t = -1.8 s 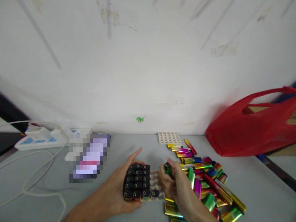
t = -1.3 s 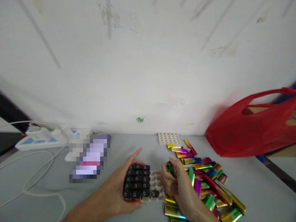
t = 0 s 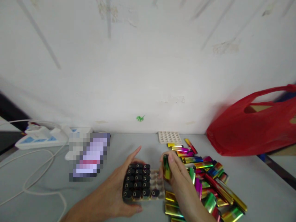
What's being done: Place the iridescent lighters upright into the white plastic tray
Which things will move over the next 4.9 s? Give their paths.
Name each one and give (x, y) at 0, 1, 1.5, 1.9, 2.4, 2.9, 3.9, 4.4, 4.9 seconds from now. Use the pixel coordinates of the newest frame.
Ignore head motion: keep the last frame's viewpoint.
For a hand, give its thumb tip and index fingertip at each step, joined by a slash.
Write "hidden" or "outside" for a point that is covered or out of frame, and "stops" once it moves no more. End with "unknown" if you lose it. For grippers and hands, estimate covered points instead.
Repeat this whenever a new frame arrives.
green iridescent lighter: (166, 167) (154, 178) (152, 181) (153, 184) (153, 183) (153, 185) stops
magenta iridescent lighter: (181, 149) (181, 149) (181, 149) (181, 149) (181, 149) (181, 149) (179, 152) (164, 159) (170, 157)
left hand: (138, 212)/(138, 150) (138, 211)/(140, 151) (137, 211)/(140, 151) (137, 210)/(140, 150) (138, 208)/(140, 150) stops
right hand: (170, 155)/(161, 166) (153, 169)/(152, 178) (155, 175)/(159, 189) (158, 178)/(159, 188) (158, 179)/(161, 191) (155, 181)/(161, 193) (184, 158)/(176, 154) (160, 157)/(158, 157) (170, 150)/(163, 157)

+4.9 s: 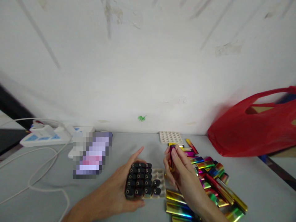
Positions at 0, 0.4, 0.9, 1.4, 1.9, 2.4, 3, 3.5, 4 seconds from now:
magenta iridescent lighter: (172, 157) (172, 162) (173, 164) (172, 168) (170, 169) (159, 169) (156, 171) (156, 176) (156, 176)
gold and red iridescent lighter: (176, 145) (176, 145) (176, 145) (176, 145) (176, 145) (176, 145) (176, 145) (176, 145) (164, 154)
right hand: (171, 150)/(165, 156) (173, 152)/(173, 176) (173, 154)/(175, 177) (171, 154)/(173, 180) (167, 155)/(170, 180) (158, 161)/(156, 170) (155, 170)/(151, 168) (166, 158)/(161, 158) (168, 159)/(159, 151)

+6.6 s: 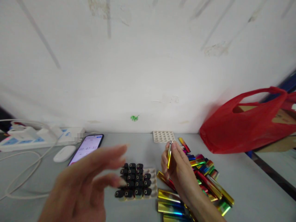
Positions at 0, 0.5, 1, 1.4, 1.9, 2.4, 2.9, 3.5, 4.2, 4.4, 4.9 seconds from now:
gold and red iridescent lighter: (170, 155) (172, 158) (171, 161) (170, 159) (168, 162) (164, 161) (148, 166) (147, 169) stops
gold iridescent lighter: (176, 148) (176, 148) (176, 148) (176, 148) (176, 148) (176, 148) (176, 148) (176, 148) (176, 148) (176, 148) (160, 151)
left hand: (106, 177)/(109, 150) (125, 152)/(122, 156) (126, 151)/(132, 155) (133, 162)/(139, 158) (137, 166)/(141, 164) stops
right hand: (171, 143)/(166, 149) (172, 145)/(174, 170) (168, 150)/(172, 173) (172, 148)/(171, 171) (170, 151)/(170, 176) (166, 149)/(158, 164) (149, 162)/(146, 160) (148, 168)/(144, 171) (156, 160)/(150, 168) (162, 156)/(159, 155) (160, 160)/(154, 155)

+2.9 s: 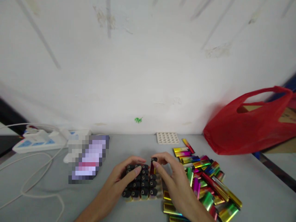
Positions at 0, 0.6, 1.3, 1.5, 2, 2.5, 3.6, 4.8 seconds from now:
gold iridescent lighter: (180, 149) (180, 149) (180, 149) (180, 149) (164, 152) (165, 157) (164, 157) (175, 159)
right hand: (154, 162)/(151, 161) (153, 169)/(149, 171) (160, 161)/(155, 169) (167, 157)/(163, 156) (164, 161)/(158, 156) (168, 162)/(161, 160) (164, 161)/(159, 162) (172, 150)/(177, 171)

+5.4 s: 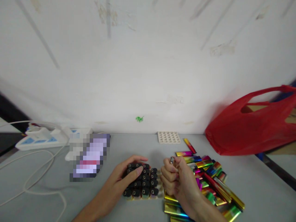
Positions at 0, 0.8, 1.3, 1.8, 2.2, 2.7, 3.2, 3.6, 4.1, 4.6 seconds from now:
gold iridescent lighter: (173, 162) (172, 161) (170, 164) (167, 162) (156, 161) (153, 166) stops
right hand: (170, 156)/(175, 173) (169, 154)/(173, 174) (166, 158)/(173, 176) (166, 152)/(160, 153) (156, 161)/(152, 155) (155, 165)/(144, 165) (173, 153)/(174, 146) (179, 151)/(186, 154) (179, 151)/(184, 152) (180, 151)/(182, 152)

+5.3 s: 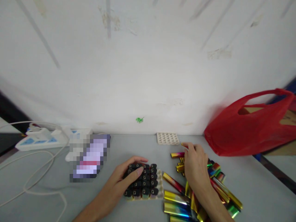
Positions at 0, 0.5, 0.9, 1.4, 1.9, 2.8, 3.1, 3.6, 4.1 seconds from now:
red iridescent lighter with gold base: (186, 147) (178, 154) (172, 162) (172, 164) (171, 163) (167, 160) (161, 162) (159, 165) (160, 169)
left hand: (143, 166)/(147, 163) (143, 189)/(146, 157) (138, 180)/(145, 155) (141, 199)/(145, 155) outside/(141, 149) (142, 214)/(136, 145) (143, 213)/(137, 145) (143, 203)/(136, 145) (143, 202)/(137, 145)
right hand: (188, 150)/(183, 144) (176, 145)/(172, 154) (172, 151)/(174, 174) (169, 153)/(173, 176) (170, 153)/(173, 175) (167, 153)/(162, 158) (161, 157)/(156, 155) (157, 161)/(153, 161) (166, 154)/(161, 160)

